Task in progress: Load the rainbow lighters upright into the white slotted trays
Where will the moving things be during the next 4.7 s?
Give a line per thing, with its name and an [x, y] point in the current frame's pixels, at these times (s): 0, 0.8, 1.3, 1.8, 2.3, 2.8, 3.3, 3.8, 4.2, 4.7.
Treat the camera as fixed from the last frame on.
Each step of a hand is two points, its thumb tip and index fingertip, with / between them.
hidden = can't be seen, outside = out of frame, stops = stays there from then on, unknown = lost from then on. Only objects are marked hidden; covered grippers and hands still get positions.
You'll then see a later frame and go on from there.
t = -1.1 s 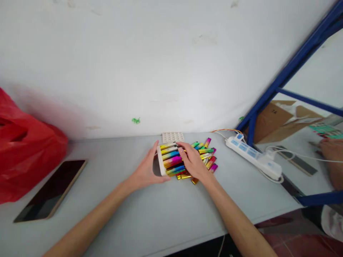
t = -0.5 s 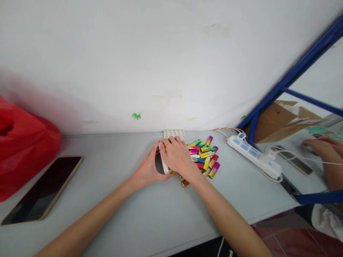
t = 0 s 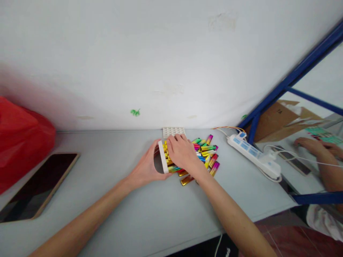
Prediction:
bunch of rainbow lighters: [182, 161] [182, 160] [189, 158] [181, 160] [181, 161] [181, 160] [183, 160] [194, 157] [190, 159] [195, 158]
left hand: [171, 174]/[163, 141] [171, 176]/[163, 141] [171, 178]/[162, 140] [171, 178]/[163, 141] [172, 177]/[165, 141] [172, 178]/[165, 141] [172, 177]/[164, 141] [171, 181]/[162, 139] [163, 177]/[161, 143] [166, 179]/[163, 144]
right hand: [167, 142]/[167, 143] [189, 142]/[189, 150] [166, 153]/[161, 146] [171, 149]/[171, 152] [186, 145]/[184, 148] [187, 140]/[184, 145] [185, 141]/[183, 145] [165, 155]/[161, 153] [173, 152]/[173, 154] [163, 162]/[161, 151]

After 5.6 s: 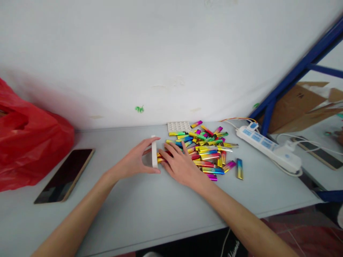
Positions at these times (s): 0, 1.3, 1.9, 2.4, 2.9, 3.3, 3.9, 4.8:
white slotted tray: [154, 152] [147, 135] [149, 128] stops
white slotted tray: [178, 126] [178, 126] [178, 126] [177, 126] [136, 158] [143, 161] [149, 159] [149, 158]
bunch of rainbow lighters: [199, 152] [199, 160] [203, 161] [202, 157] [198, 154] stops
magenta-gold lighter: [196, 124] [196, 124] [196, 124] [196, 124] [196, 124] [194, 125] [192, 119] [156, 144]
left hand: [160, 171]/[160, 139] [143, 141]/[143, 139] [170, 132]/[169, 132] [168, 131]/[165, 134] [122, 171]/[120, 171] [130, 174]/[132, 159] [140, 171]/[143, 151] [141, 172]/[141, 155]
right hand: [162, 160]/[158, 150] [184, 139]/[182, 131] [183, 141]/[180, 143] [193, 132]/[189, 134] [204, 125]/[198, 122] [197, 126]/[191, 126] [189, 120]/[187, 117] [156, 129]/[160, 150]

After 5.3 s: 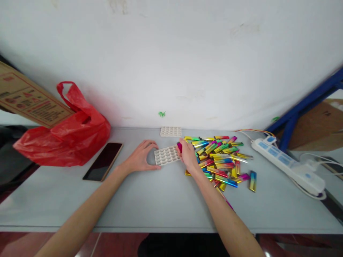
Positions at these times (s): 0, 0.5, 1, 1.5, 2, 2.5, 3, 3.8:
magenta-gold lighter: [172, 146] [169, 147] [165, 148] [151, 148] [153, 145] stops
blue-gold lighter: hidden hidden hidden hidden [194, 148] [195, 148] [180, 136] [175, 146]

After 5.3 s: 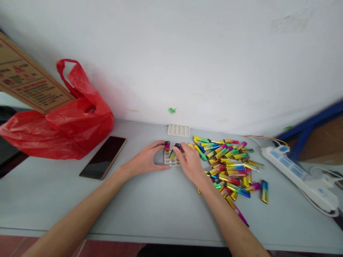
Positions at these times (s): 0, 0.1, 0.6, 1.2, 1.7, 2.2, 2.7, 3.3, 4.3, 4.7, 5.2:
white slotted tray: [173, 158] [172, 159] [170, 159] [179, 156] [178, 156] [177, 156] [176, 156] [176, 157] [173, 159] [174, 157] [179, 155]
blue-gold lighter: [175, 150] [173, 149] [167, 149] [169, 147] stops
blue-gold lighter: hidden hidden hidden [201, 144] [203, 137] [197, 146] [189, 152] [189, 153] [173, 151] [168, 153] [168, 150]
right hand: [173, 148]/[175, 155] [171, 149]/[173, 153] [171, 149]/[175, 151] [202, 149]/[201, 147] [207, 139]/[204, 140] [200, 135]/[196, 140] [188, 140]/[189, 159] [188, 141]/[189, 161] [174, 150]/[173, 152] [172, 157]/[174, 156] [215, 188]/[211, 181]

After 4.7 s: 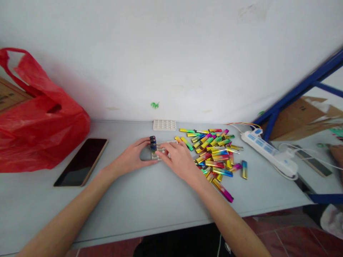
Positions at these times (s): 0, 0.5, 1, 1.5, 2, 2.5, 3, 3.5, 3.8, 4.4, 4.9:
green-gold lighter: hidden [195, 175] [204, 155] [171, 136] [176, 146] [176, 146] [164, 149] [154, 149] stops
magenta-gold lighter: [223, 191] [223, 191] [223, 191] [223, 191] [223, 191] [223, 191] [223, 191] [223, 191] [223, 190] [223, 189] [214, 159]
right hand: [158, 152]/[161, 150] [203, 174]/[198, 169] [201, 152]/[201, 148] [164, 131]/[168, 140] [168, 143]/[171, 152] [168, 141]/[172, 150] [161, 146]/[165, 154] [151, 154]/[159, 154] [203, 160]/[202, 161] [229, 196]/[230, 192] [215, 147]/[209, 150]

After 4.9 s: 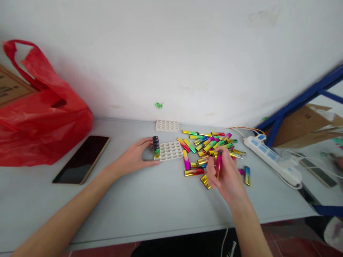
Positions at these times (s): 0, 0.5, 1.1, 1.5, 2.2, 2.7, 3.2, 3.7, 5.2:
white slotted tray: [169, 151] [169, 152] [167, 152] [166, 152] [169, 147] [170, 146] [170, 149] [167, 153] [165, 161]
magenta-gold lighter: [219, 163] [200, 156] [184, 150] [180, 146] [163, 155] [158, 154] [156, 154] [151, 154] [149, 160]
green-gold lighter: [190, 146] [190, 146] [190, 146] [190, 146] [190, 146] [190, 146] [190, 145] [191, 143] [183, 151]
left hand: [161, 162]/[156, 146] [160, 164]/[157, 146] [159, 163]/[156, 147] [158, 164]/[157, 146] [158, 164]/[158, 146] [159, 162]/[157, 145] [161, 162]/[156, 143] [157, 162]/[155, 147] [158, 170]/[156, 149]

